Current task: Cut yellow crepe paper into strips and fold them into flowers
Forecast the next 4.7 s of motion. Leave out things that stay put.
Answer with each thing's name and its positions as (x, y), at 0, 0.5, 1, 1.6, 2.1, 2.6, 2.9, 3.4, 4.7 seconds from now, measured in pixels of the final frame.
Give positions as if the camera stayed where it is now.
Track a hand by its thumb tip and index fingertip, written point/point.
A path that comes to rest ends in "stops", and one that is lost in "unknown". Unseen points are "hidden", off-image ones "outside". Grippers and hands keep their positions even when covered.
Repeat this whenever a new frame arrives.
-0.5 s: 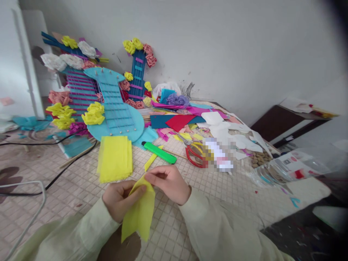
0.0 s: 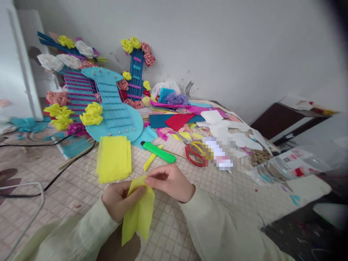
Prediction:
yellow crepe paper strip: (139, 209) (135, 213) (137, 210) (144, 198) (143, 205) (144, 208) stops
right hand: (144, 186)/(145, 182) (146, 187)/(147, 188) (147, 188)/(147, 190) (152, 180)/(154, 184) (151, 177)/(149, 177) (151, 178)/(148, 180) (151, 178)/(148, 180) (151, 178)/(148, 180) (153, 178)/(145, 174)

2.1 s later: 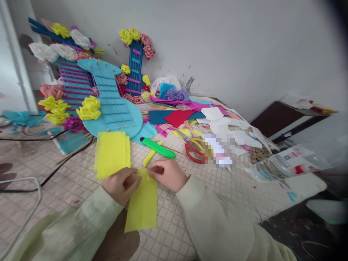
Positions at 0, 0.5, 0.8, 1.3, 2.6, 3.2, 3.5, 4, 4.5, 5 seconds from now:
left hand: (141, 177)/(139, 177) (138, 180)/(145, 177) (140, 182)/(146, 177) (139, 185)/(147, 177) (137, 188)/(146, 181) (136, 186)/(145, 180) (136, 187)/(146, 181) (137, 187)/(147, 181) (140, 189)/(147, 182) (139, 190)/(146, 182)

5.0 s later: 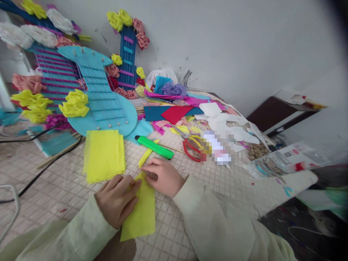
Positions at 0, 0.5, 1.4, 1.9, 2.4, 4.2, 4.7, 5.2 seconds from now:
yellow crepe paper strip: (140, 207) (141, 207) (129, 202) (133, 155) (141, 209) (134, 211) stops
left hand: (135, 193)/(142, 184) (134, 193)/(141, 183) (132, 184)/(138, 169) (121, 175)/(128, 163) (140, 190)/(137, 200) (143, 191)/(141, 192) (144, 190)/(141, 195) (145, 191)/(141, 196)
right hand: (147, 176)/(138, 170) (147, 175)/(140, 171) (149, 171)/(150, 170) (157, 157)/(160, 157) (139, 182)/(143, 182) (138, 181)/(138, 182) stops

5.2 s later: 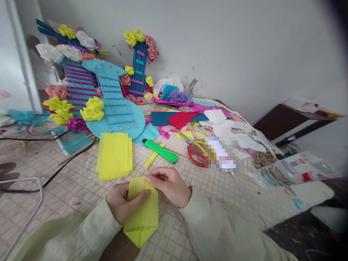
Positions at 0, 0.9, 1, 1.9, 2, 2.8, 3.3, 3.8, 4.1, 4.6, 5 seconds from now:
yellow crepe paper strip: (141, 211) (140, 211) (139, 211) (137, 208) (139, 213) (149, 205) (149, 206) stops
left hand: (151, 191)/(147, 196) (150, 189)/(145, 197) (150, 189)/(145, 197) (148, 186)/(144, 191) (148, 185)/(144, 188) (140, 180)/(140, 183) (140, 184)/(141, 183) (140, 188)/(147, 185) (140, 191)/(147, 186) (136, 194)/(147, 187) (135, 195)/(146, 188)
right hand: (146, 179)/(145, 181) (146, 180)/(144, 184) (146, 182)/(144, 183) (147, 186)/(147, 188) (146, 189)/(146, 191) (156, 179)/(153, 179) (151, 182)/(150, 182) (151, 181)/(146, 180) stops

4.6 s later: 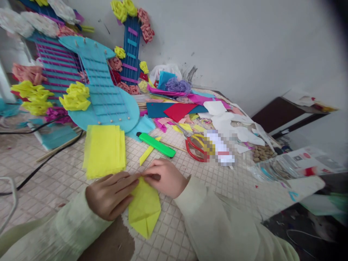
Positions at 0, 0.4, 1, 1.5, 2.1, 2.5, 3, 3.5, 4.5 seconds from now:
left hand: (129, 192)/(141, 184) (127, 193)/(140, 186) (126, 194)/(140, 186) (126, 194)/(139, 187) (127, 195)/(139, 186) (126, 197)/(138, 186) (128, 200)/(138, 187) (127, 202)/(140, 190) (128, 205)/(133, 202)

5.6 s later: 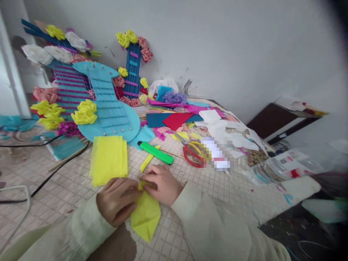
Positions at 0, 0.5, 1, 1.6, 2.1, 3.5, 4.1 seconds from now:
yellow crepe paper strip: (145, 212) (144, 216) (136, 191) (138, 184) (145, 185) (146, 181) (146, 181)
left hand: (133, 199)/(143, 195) (128, 192)/(141, 184) (135, 191)/(133, 191) (133, 179)/(135, 173) (130, 200)/(138, 196) (134, 190)/(132, 194) (135, 188)/(131, 194)
right hand: (143, 187)/(139, 182) (146, 186)/(144, 185) (150, 172)/(152, 168) (159, 183)/(154, 183) (160, 187)/(158, 189) (159, 183)/(163, 185) (159, 182)/(164, 185)

